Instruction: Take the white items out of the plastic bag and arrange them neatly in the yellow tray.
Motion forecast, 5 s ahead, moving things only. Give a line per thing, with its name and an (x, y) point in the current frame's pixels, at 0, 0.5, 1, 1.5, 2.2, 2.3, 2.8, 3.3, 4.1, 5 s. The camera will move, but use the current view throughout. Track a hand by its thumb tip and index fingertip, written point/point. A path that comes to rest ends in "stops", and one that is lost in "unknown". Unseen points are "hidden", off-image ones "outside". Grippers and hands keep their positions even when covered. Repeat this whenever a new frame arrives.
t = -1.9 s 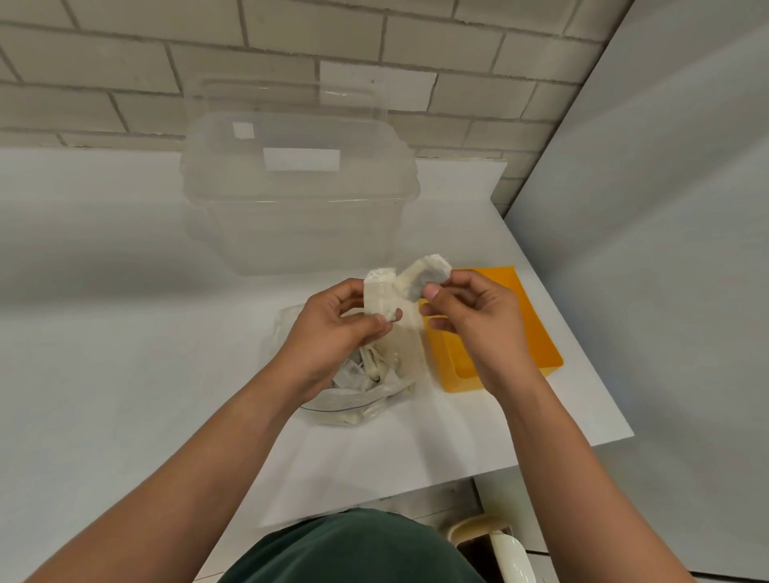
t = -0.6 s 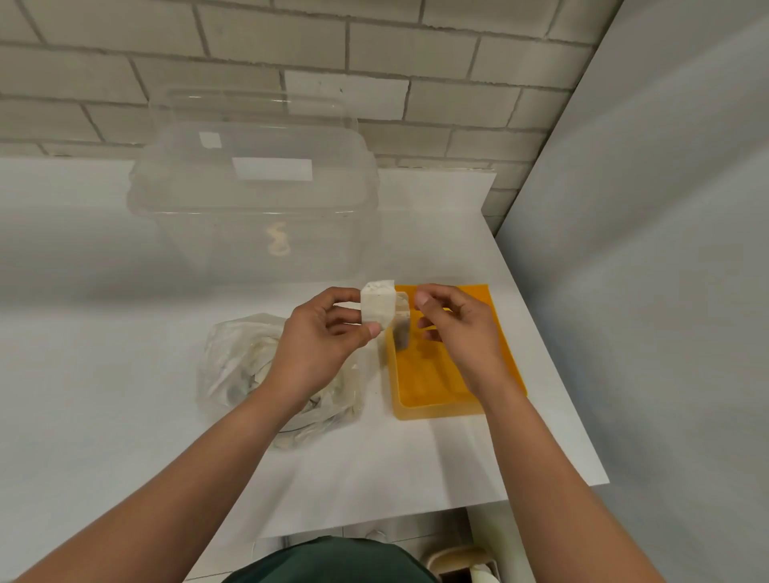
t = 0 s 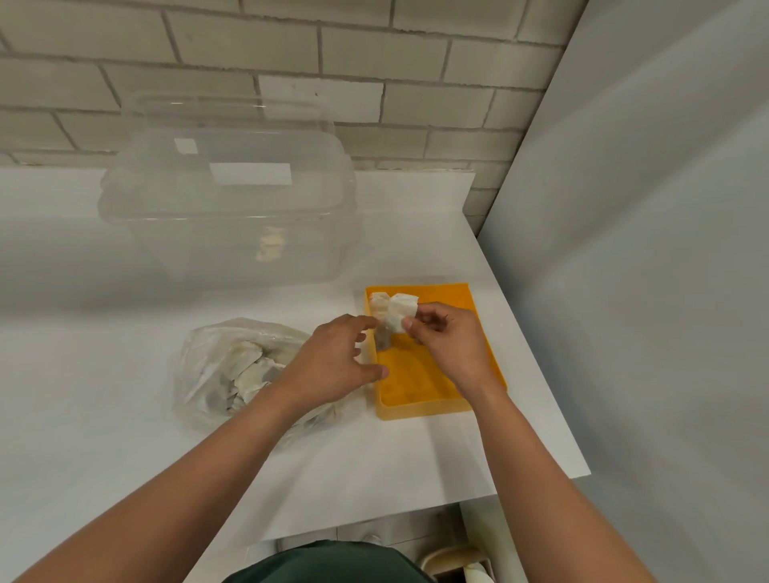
clear plastic bag of sachets: (252, 377) (252, 377) (252, 377) (252, 377) (260, 367) (263, 370) (266, 374) (275, 373) (275, 375) (292, 395)
white tea sachet: (400, 311) (385, 338) stops
bunch of white tea sachets: hidden hidden hidden hidden hidden hidden hidden hidden (252, 374) (234, 349)
left hand: (391, 371)/(381, 320) (394, 401)/(382, 332) (392, 403)/(383, 334) (277, 338)/(282, 322) (201, 368)/(220, 315) (208, 377)/(226, 321) (220, 383)/(233, 326) (217, 380)/(235, 329) (211, 365)/(219, 326) (215, 324)/(264, 332)
right hand: (406, 321)/(405, 312) (388, 344)/(391, 334) (379, 354)/(387, 345) (358, 335)/(355, 328) (299, 365)/(295, 332) (288, 373)/(276, 358) (264, 394)/(266, 358) (250, 393)/(255, 360) (249, 377)/(253, 356) (239, 349)/(243, 328)

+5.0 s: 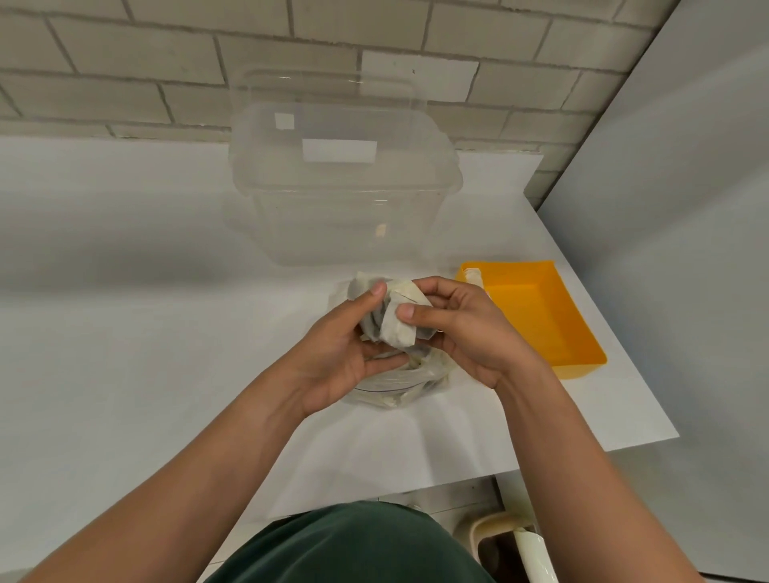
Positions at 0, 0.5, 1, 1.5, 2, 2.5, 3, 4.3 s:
bunch of white tea sachets: (394, 314) (378, 313) (369, 303) (384, 304) (389, 301) (402, 306) (408, 303) (419, 295)
white tea sachet: hidden hidden hidden (421, 313) (520, 297) (489, 319) (498, 314) (498, 314)
left hand: (386, 289)/(412, 300) (379, 305)/(389, 311) (376, 300)/(385, 299) (387, 294)/(402, 298) (387, 287)/(396, 293) (399, 292)/(412, 297) (407, 290)/(418, 297) (438, 306)/(432, 291)
right hand: (402, 313)/(399, 295) (381, 319)/(382, 298) (385, 316)/(395, 300) (417, 317)/(428, 308) (519, 304)/(531, 296) (480, 327)/(496, 311) (494, 294)/(501, 291) (490, 283)/(491, 272)

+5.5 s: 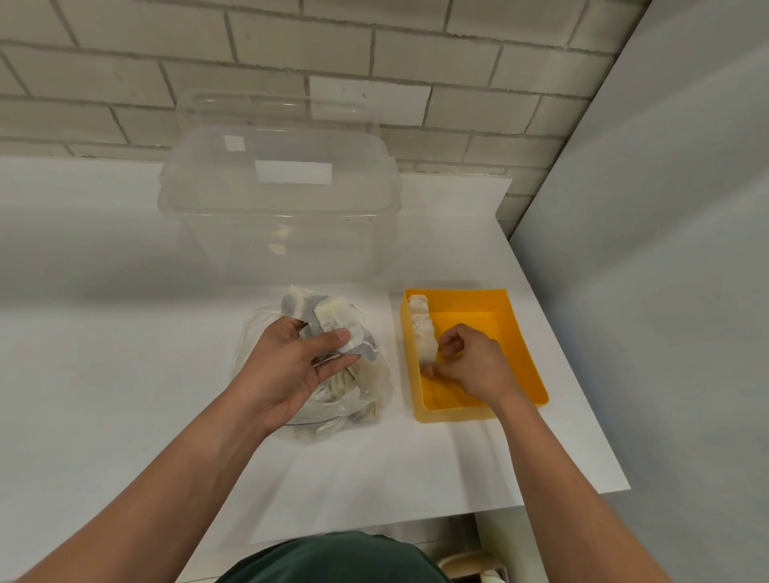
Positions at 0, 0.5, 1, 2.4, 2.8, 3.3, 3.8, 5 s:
bunch of white tea sachets: (332, 322) (332, 324) (331, 320) (344, 323) (339, 321) (336, 321) (338, 322) (356, 339)
white tea sachet: hidden hidden (351, 323) (412, 304) (443, 352) (426, 360) (422, 356) (421, 354)
left hand: (347, 337)/(348, 322) (349, 339)/(351, 320) (351, 335)/(353, 319) (351, 320)/(362, 315) (350, 320)/(360, 316) (347, 320)/(358, 317) (348, 321)/(359, 318) (364, 337)/(362, 313)
right hand: (423, 370)/(439, 345) (423, 323)/(431, 321) (363, 325)/(369, 325) (427, 311)/(426, 299) (450, 341)/(439, 326) (434, 352)/(429, 327) (421, 350)/(430, 352) (430, 293)/(425, 284)

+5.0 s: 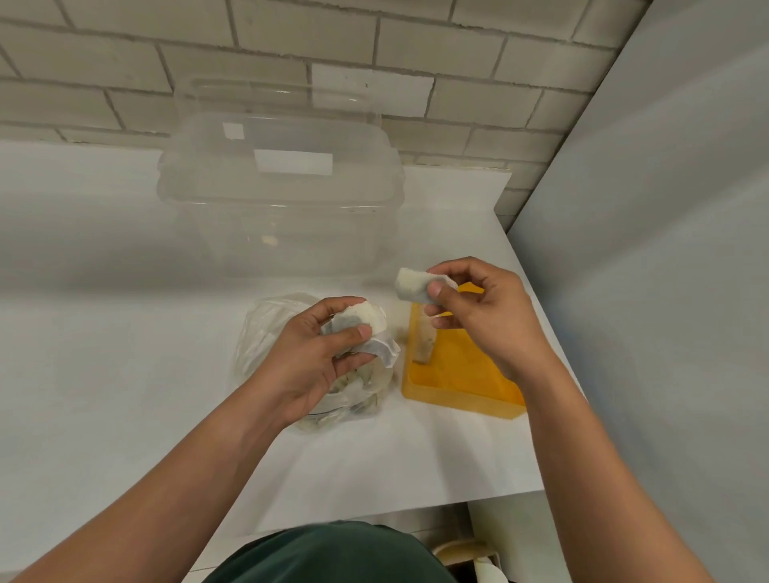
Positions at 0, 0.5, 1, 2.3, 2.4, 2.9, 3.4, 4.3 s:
bunch of white tea sachets: (362, 331) (358, 327) (356, 329) (375, 333) (381, 335) (391, 334) (400, 339) (389, 321)
white tea sachet: (421, 286) (435, 347) (425, 352) (433, 368) stops
white tea sachet: hidden hidden hidden hidden hidden (424, 347) (440, 343) (447, 305)
left hand: (370, 329)/(367, 304) (364, 327)/(362, 301) (362, 328)/(360, 303) (382, 333)/(379, 308) (389, 335)/(385, 310) (402, 337)/(393, 309) (416, 342)/(404, 313) (399, 320)/(400, 300)
right hand: (435, 285)/(431, 276) (439, 341)/(442, 325) (427, 343)/(427, 319) (447, 397)/(438, 394) (449, 400)/(440, 396) (437, 355)/(434, 343) (452, 339)/(452, 319) (472, 284)/(463, 277)

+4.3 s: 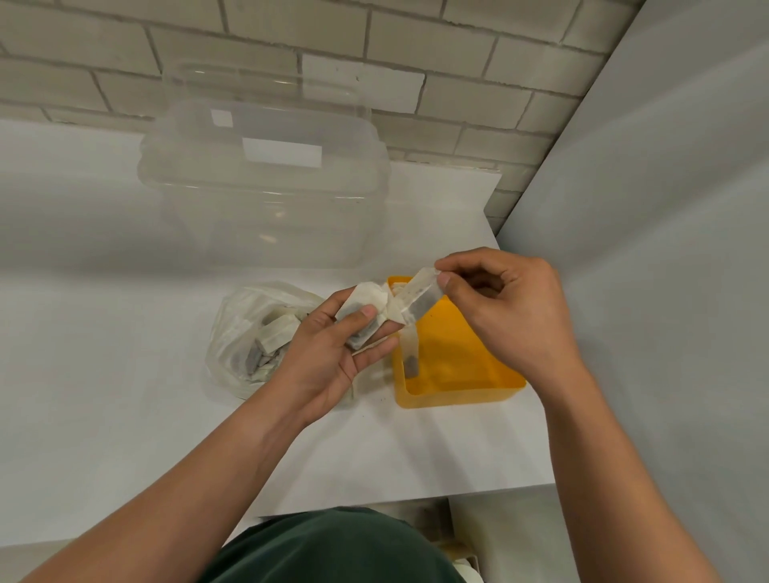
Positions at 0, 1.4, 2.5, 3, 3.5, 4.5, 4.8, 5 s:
bunch of white tea sachets: (364, 310) (353, 317) (346, 311) (331, 307) (331, 306) (357, 317) (369, 325) (370, 328)
white tea sachet: (419, 295) (382, 308) (432, 311) (418, 372) stops
left hand: (374, 310)/(377, 290) (377, 321)/(382, 309) (357, 307)/(361, 293) (340, 302)/(348, 287) (340, 301)/(346, 287) (368, 313)/(366, 299) (387, 328)/(383, 310) (387, 330)/(384, 312)
right hand: (445, 274)/(436, 266) (394, 296)/(390, 285) (447, 307)/(444, 297) (422, 363)/(417, 353) (410, 364)/(411, 347) (418, 313)/(416, 309) (400, 311)/(400, 305) (404, 311)/(405, 303)

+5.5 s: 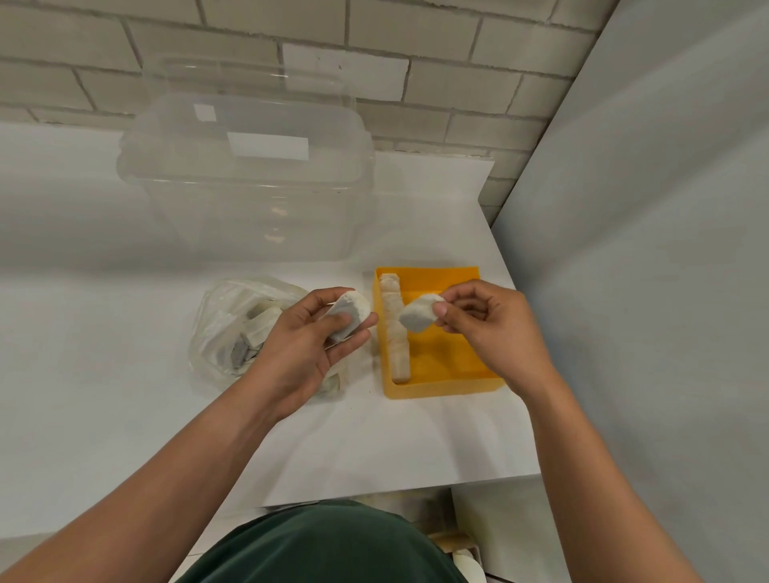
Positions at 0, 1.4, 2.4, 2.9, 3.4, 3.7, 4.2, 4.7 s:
bunch of white tea sachets: (347, 315) (361, 324) hidden hidden hidden hidden hidden hidden
white tea sachet: (421, 313) (374, 312) (401, 367) stops
white tea sachet: hidden hidden (356, 310) (364, 315) (406, 323) (424, 313) (414, 296) (416, 288)
left hand: (350, 318)/(356, 297) (368, 316)/(371, 303) (355, 314)/(361, 298) (365, 321)/(364, 305) (404, 331)/(397, 308) (418, 349)/(405, 307) (417, 387)/(397, 301) (415, 377)/(396, 297)
right hand: (438, 306)/(441, 304) (393, 301)/(388, 299) (406, 359)/(402, 357) (398, 362)/(405, 344) (418, 325)/(413, 310) (428, 315)/(424, 316) (420, 294)/(415, 296) (420, 291)/(421, 288)

